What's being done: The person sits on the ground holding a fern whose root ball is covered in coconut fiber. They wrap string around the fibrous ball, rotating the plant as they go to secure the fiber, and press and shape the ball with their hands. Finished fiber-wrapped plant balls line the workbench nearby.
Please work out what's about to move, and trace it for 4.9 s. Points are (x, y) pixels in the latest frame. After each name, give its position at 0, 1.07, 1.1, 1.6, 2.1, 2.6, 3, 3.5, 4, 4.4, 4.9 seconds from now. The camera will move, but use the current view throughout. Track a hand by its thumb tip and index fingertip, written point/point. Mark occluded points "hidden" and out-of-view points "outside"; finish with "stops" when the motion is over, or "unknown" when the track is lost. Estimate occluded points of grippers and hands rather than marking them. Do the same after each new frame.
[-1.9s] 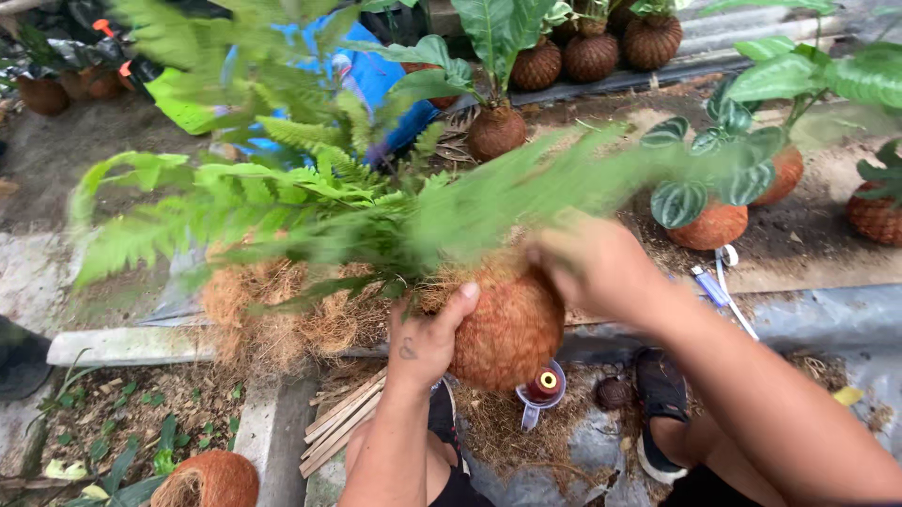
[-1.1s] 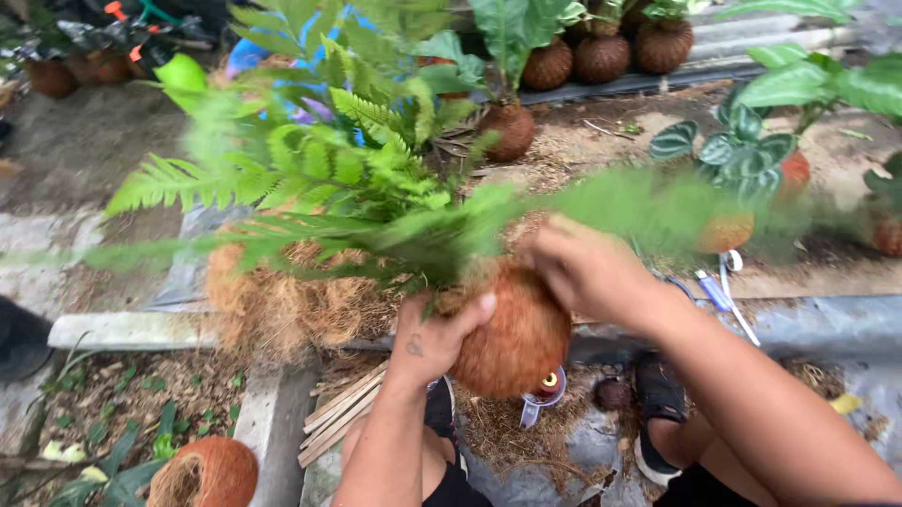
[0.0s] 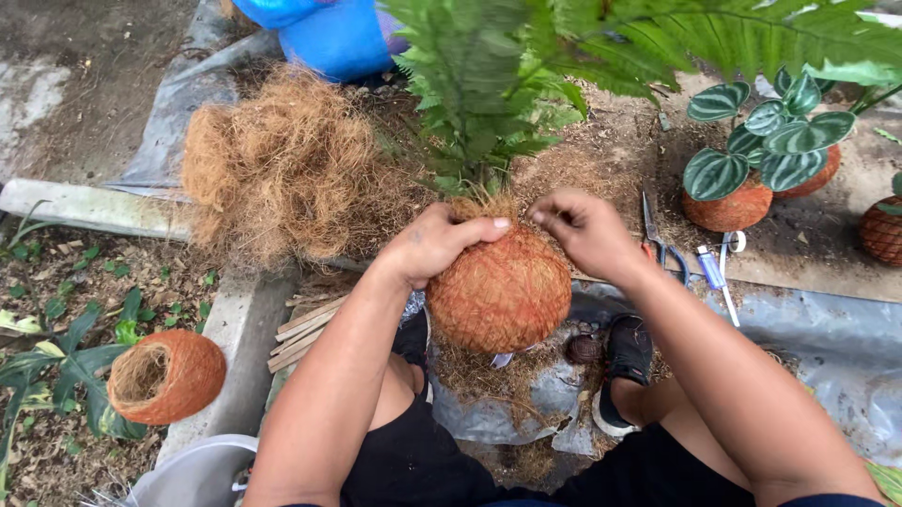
fern with coconut-fiber root ball: (498, 282) (497, 250) (494, 245) (497, 246) (515, 287) (500, 244) (468, 215) (527, 184) (534, 201) (531, 206) (525, 220)
left hand: (501, 225)/(491, 223) (465, 186)/(481, 189) (459, 181)/(476, 186) (484, 178)/(487, 194) (527, 237)/(513, 230) (473, 199)/(481, 176) (460, 176)/(444, 169) (434, 143)/(469, 134) (454, 170)/(506, 160) (446, 176)/(509, 169) (450, 175)/(515, 170)
right hand: (530, 218)/(524, 212) (506, 290)/(493, 282) (500, 310)/(487, 302) (537, 329)/(525, 316) (583, 240)/(574, 237) (496, 299)/(491, 304) (571, 213)/(543, 212) (613, 155)/(549, 150) (630, 152)/(559, 150) (639, 142)/(561, 144) (630, 136)/(538, 141)

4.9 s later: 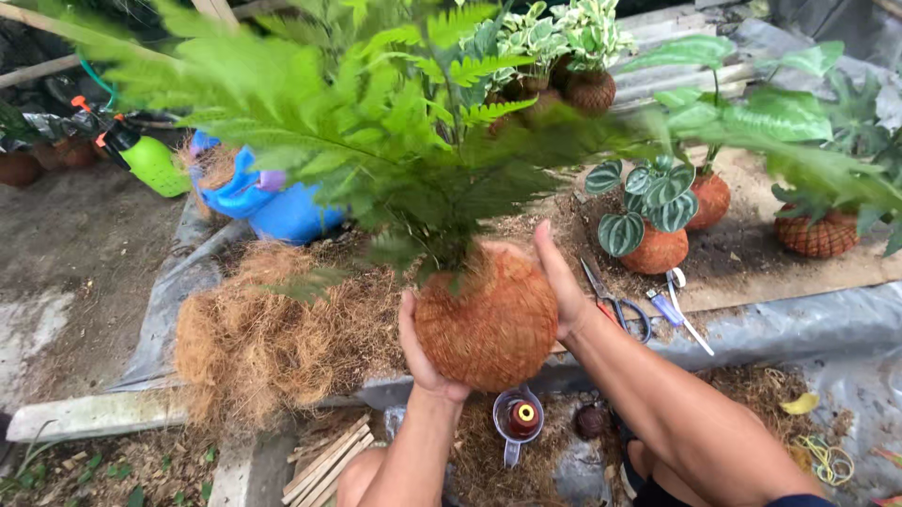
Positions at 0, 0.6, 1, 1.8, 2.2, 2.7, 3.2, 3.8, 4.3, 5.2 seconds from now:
fern with coconut-fiber root ball: (485, 313) (477, 290) (516, 284) (481, 292) (470, 282) (494, 295) (482, 293) (479, 294) (481, 282) (485, 289)
left hand: (407, 294)/(462, 273) (394, 308)/(438, 272) (386, 274)/(439, 249) (406, 297)/(452, 261) (406, 295)/(436, 262) (397, 291)/(422, 266) (374, 311)/(423, 272) (399, 305)/(440, 274) (377, 293)/(431, 271) (409, 290)/(463, 266)
right hand: (545, 220)/(475, 244) (560, 230)/(494, 236) (558, 219)/(509, 227) (556, 231)/(494, 251) (550, 238)/(490, 242) (553, 254)/(512, 254) (543, 245)/(496, 252) (550, 230)/(493, 237) (539, 230)/(487, 241) (545, 229)/(523, 213)

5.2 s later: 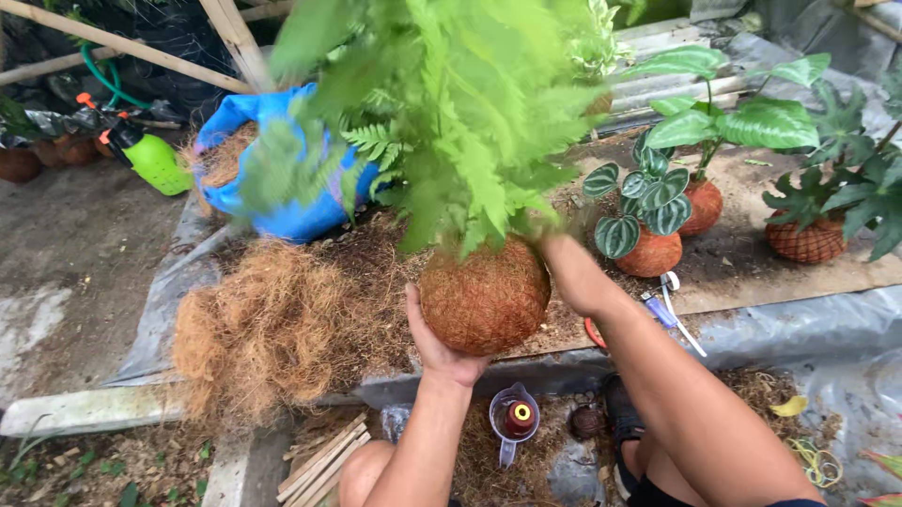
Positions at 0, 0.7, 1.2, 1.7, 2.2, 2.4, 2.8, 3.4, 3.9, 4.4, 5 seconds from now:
fern with coconut-fiber root ball: (483, 290) (465, 286) (507, 284) (472, 292) (504, 279) (492, 293) (484, 279) (533, 328) (538, 338) (520, 371) (464, 352)
left hand: (408, 289)/(462, 268) (386, 306)/(434, 267) (401, 297)/(461, 272) (400, 297)/(439, 269) (403, 305)/(435, 277) (415, 281)/(471, 261) (417, 289)/(448, 258) (445, 303)/(493, 292) (438, 320)/(464, 297) (491, 352)/(476, 316) (400, 323)/(443, 312)
right hand: (542, 233)/(521, 217) (508, 284)/(508, 219) (576, 193)/(508, 212) (561, 216)/(505, 220) (551, 226)/(498, 233) (548, 231)/(510, 236) (506, 272)/(511, 227) (542, 281)/(519, 268) (553, 276)/(536, 299) (499, 321)/(496, 313) (502, 285)/(463, 282)

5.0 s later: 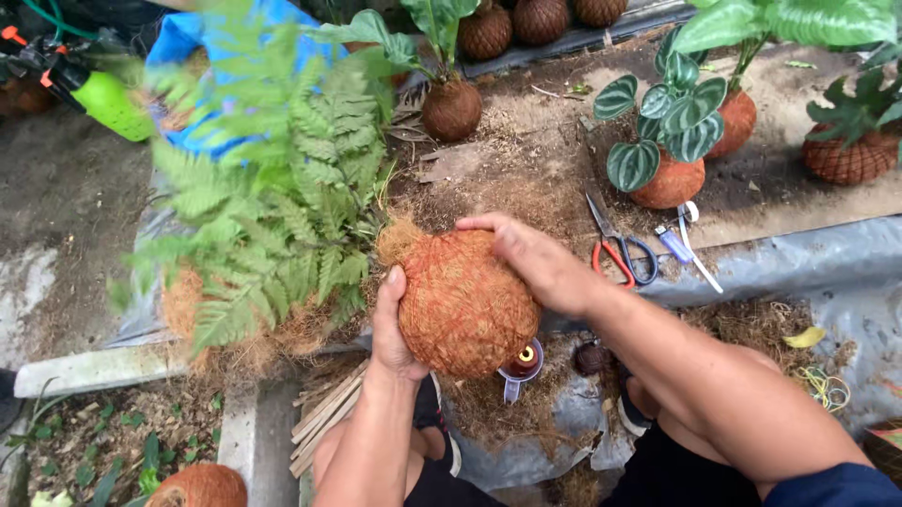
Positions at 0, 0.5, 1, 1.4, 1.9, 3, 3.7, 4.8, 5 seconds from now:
fern with coconut-fiber root ball: (464, 300) (456, 279) (457, 267) (481, 265) (498, 271) (478, 236) (506, 254) (513, 280) (520, 262)
left hand: (394, 273)/(441, 256) (374, 268)/(435, 235) (369, 266)/(429, 226) (421, 247)/(441, 217) (502, 252)/(471, 205) (368, 263)/(422, 211) (362, 274)/(431, 230) (382, 263)/(445, 235) (396, 245)/(456, 209)
right hand: (501, 229)/(460, 225) (567, 163)/(472, 177) (564, 181)/(480, 181) (497, 254)/(494, 187) (516, 224)/(501, 199) (532, 248)/(566, 186) (554, 219)/(503, 185) (537, 268)/(512, 224) (560, 226)/(512, 194)

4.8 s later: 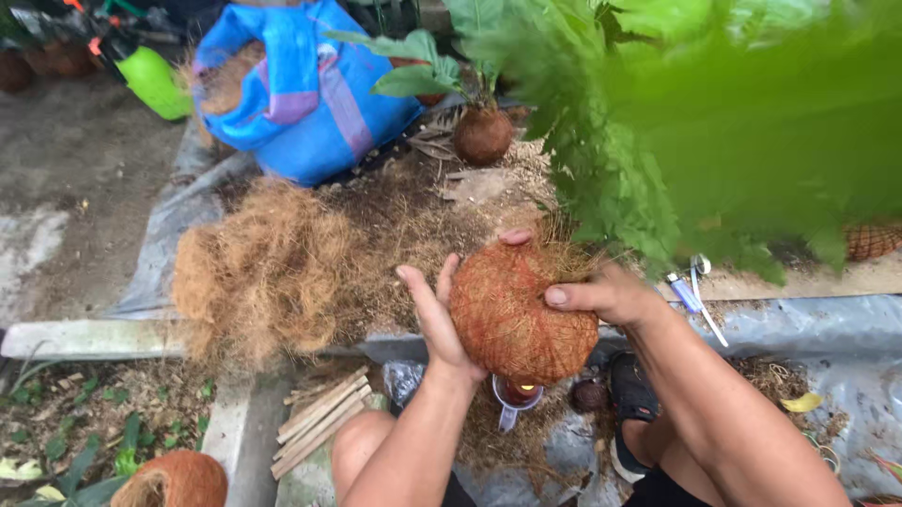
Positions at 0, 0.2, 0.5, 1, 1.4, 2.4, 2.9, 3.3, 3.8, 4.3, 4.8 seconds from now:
fern with coconut-fiber root ball: (524, 307) (535, 289) (529, 288) (512, 272) (501, 269) (482, 267) (493, 257) (532, 280) (544, 302) (553, 315) (535, 259)
left hand: (399, 272)/(461, 254) (417, 256)/(476, 230) (423, 264)/(438, 223) (394, 275)/(445, 239) (400, 272)/(471, 242) (398, 275)/(450, 239) (405, 269)/(461, 228) (439, 226)/(452, 209) (470, 257)/(484, 250) (495, 260)/(476, 236) (421, 274)/(447, 240)
right hand: (551, 298)/(529, 252) (581, 260)/(535, 223) (583, 235)/(530, 220) (562, 222)/(528, 204) (530, 232)/(524, 215) (524, 250)/(521, 204) (584, 199)/(517, 196) (586, 205)/(529, 218) (579, 216)/(531, 225) (599, 249)/(553, 251) (607, 235)/(552, 228)

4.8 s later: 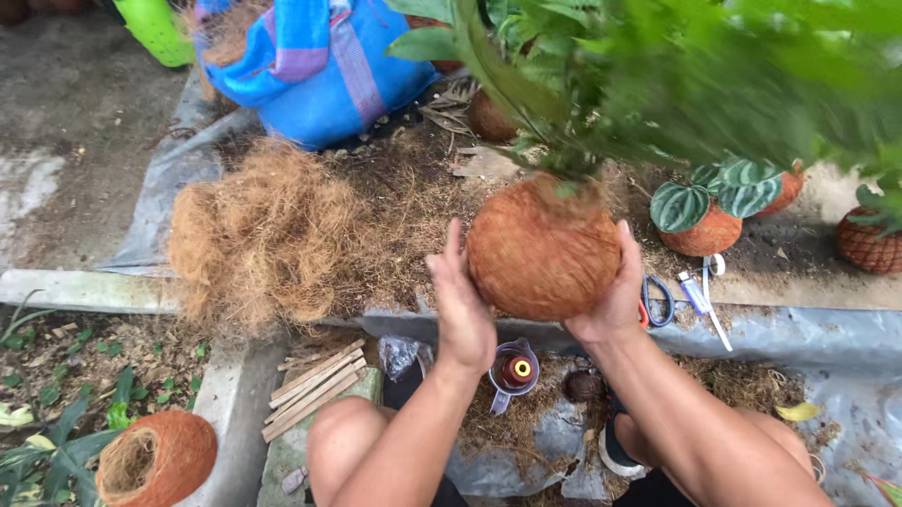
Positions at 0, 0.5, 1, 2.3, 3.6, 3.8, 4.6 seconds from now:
fern with coconut-fiber root ball: (544, 246) (499, 248) (521, 257) (487, 250) (562, 298) (545, 293) (507, 284)
left hand: (426, 253)/(455, 219) (404, 223)/(468, 200) (430, 228)/(499, 217) (396, 251)/(455, 218) (481, 240)/(490, 211) (433, 235)/(471, 203) (430, 246)/(485, 243)
right hand: (622, 228)/(566, 215) (596, 230)/(583, 207) (625, 189)/(549, 186) (612, 211)/(553, 187) (592, 248)/(555, 242) (591, 248)/(549, 241) (573, 220)/(512, 231)

